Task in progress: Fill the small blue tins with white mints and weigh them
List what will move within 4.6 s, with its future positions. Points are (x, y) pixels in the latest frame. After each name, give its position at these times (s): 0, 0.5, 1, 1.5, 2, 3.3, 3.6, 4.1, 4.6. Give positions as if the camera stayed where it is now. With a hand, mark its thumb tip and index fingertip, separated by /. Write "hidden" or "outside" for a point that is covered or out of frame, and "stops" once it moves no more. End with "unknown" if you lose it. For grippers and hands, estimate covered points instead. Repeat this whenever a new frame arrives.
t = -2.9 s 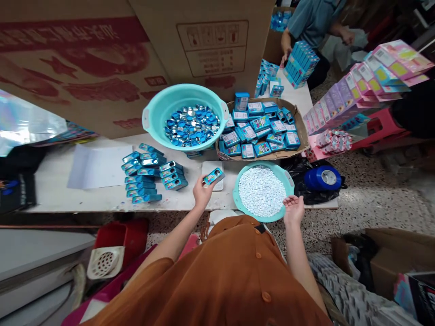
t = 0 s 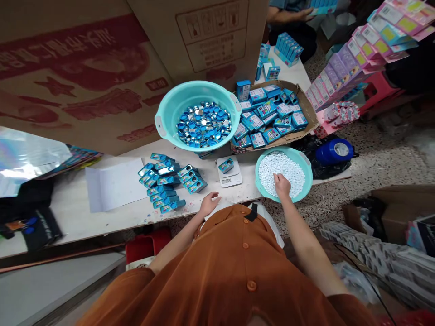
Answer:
handful of white mints: hidden hidden (276, 178) (249, 165) (238, 157) (260, 168) (263, 170) (266, 175) (260, 174)
left hand: (220, 197)/(219, 194) (216, 196)/(216, 194) (217, 196)/(217, 194) (216, 196)/(216, 194) (211, 201)/(211, 200) (227, 175)/(224, 167) (223, 172)/(220, 165) (226, 170)/(224, 163) (221, 186)/(214, 175)
right hand: (273, 176)/(274, 181) (270, 176)/(273, 182) (281, 170)/(279, 174) (252, 156)/(251, 160) (246, 150)/(240, 154) (268, 159)/(264, 165) (270, 162)/(266, 167) (273, 167)/(269, 172) (266, 167)/(264, 171)

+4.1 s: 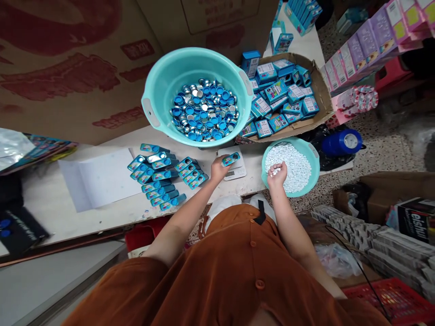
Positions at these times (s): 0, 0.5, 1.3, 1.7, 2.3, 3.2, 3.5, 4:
handful of white mints: (275, 170) (269, 169) (262, 166) (248, 153) (240, 150) hidden hidden hidden
left hand: (231, 164)/(228, 156) (226, 181)/(217, 169) (225, 191)/(223, 187) (221, 192)/(219, 189) stops
right hand: (284, 162)/(280, 168) (276, 162)/(273, 166) (267, 157)/(265, 162) (255, 144)/(252, 151) (250, 141)/(241, 147) (251, 141)/(240, 146) (272, 148)/(262, 154) (273, 171)/(278, 166)

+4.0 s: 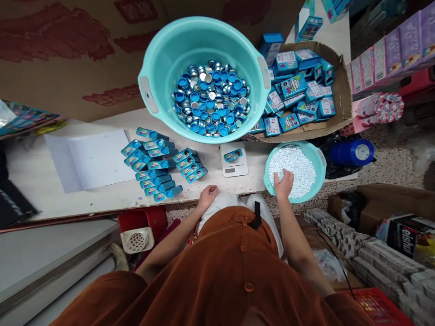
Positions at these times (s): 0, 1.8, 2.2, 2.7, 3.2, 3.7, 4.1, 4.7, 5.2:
small blue tin: (233, 156) (267, 172) (296, 172) (295, 176) (281, 181) (251, 181) (238, 166) (236, 154) (236, 156)
left hand: (217, 189)/(217, 188) (276, 179)/(282, 168) (292, 180)/(302, 171) (295, 182)/(298, 172) (289, 188)/(278, 176) (255, 184)/(242, 181) (240, 170)/(232, 163) (236, 162)/(231, 148) (216, 187)/(213, 183)
right hand: (276, 174)/(282, 170) (302, 189)/(298, 185) (311, 188)/(304, 184) (309, 187)/(303, 183) (307, 188)/(301, 184) (305, 186)/(299, 183) (303, 187)/(297, 184) (298, 198)/(294, 194) (288, 189)/(285, 186)

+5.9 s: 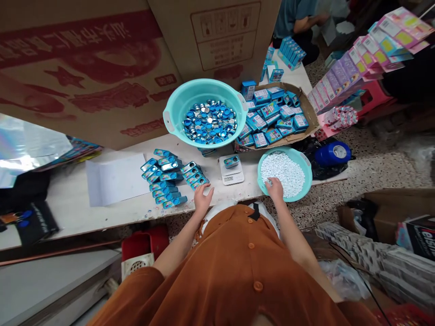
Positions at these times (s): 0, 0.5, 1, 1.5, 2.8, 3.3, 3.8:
left hand: (212, 188)/(211, 186) (210, 192)/(208, 190) (210, 190)/(209, 189) (210, 191)/(209, 189) (228, 169)/(222, 159) (223, 173)/(215, 160) (233, 165)/(228, 151)
right hand: (268, 182)/(267, 180) (268, 181)/(267, 179) (267, 181)/(266, 181) (269, 177)/(267, 177) (261, 176)/(261, 175) (277, 188)/(276, 188) (281, 191)/(281, 190)

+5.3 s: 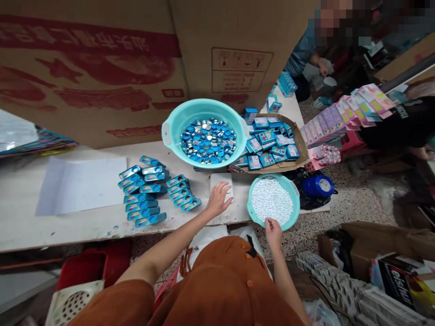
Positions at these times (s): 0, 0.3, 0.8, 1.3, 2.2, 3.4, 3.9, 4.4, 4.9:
small blue tin: hidden hidden (271, 137) (278, 153) (268, 199) (280, 207) (265, 202) (278, 201) (288, 206)
handful of white mints: hidden hidden hidden hidden hidden (284, 203) (290, 204) (294, 203) (301, 201)
left hand: (231, 197)/(232, 187) (262, 163)/(259, 154) (273, 143)/(269, 131) (277, 160)/(275, 152) (271, 199)/(259, 192) (275, 191)/(287, 193) (259, 187)/(271, 192) (280, 205)/(275, 197) (287, 210)/(287, 201)
right hand: (267, 220)/(265, 220) (280, 217)/(277, 216) (291, 213)/(287, 212) (285, 202)/(281, 201) (268, 203)/(269, 197) (285, 196)/(283, 197) (291, 199)/(288, 197) (297, 197)/(295, 196) (306, 194)/(303, 196)

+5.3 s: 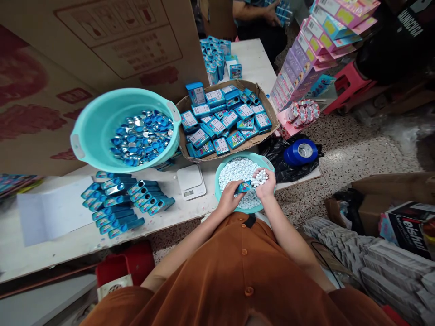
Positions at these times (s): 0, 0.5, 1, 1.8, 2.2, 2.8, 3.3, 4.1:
small blue tin: (245, 187) (243, 182) (246, 180) (250, 178) (251, 181) (251, 183) (251, 179) (246, 181)
handful of white mints: (260, 178) (261, 175) (260, 174) (266, 171) (264, 173) (262, 177) hidden hidden
left hand: (245, 192)/(245, 182) (244, 187)/(242, 177) (246, 186)/(247, 175) (248, 184)/(249, 174) (250, 186)/(250, 175) (250, 188)/(250, 177) (252, 185)/(249, 174) (247, 187)/(241, 179)
right hand: (266, 169)/(262, 172) (266, 167)/(262, 170) (270, 163)/(264, 169) (275, 157)/(270, 165) (270, 161)/(263, 168) (272, 160)/(263, 169) (275, 161)/(260, 170) (278, 166)/(265, 170)

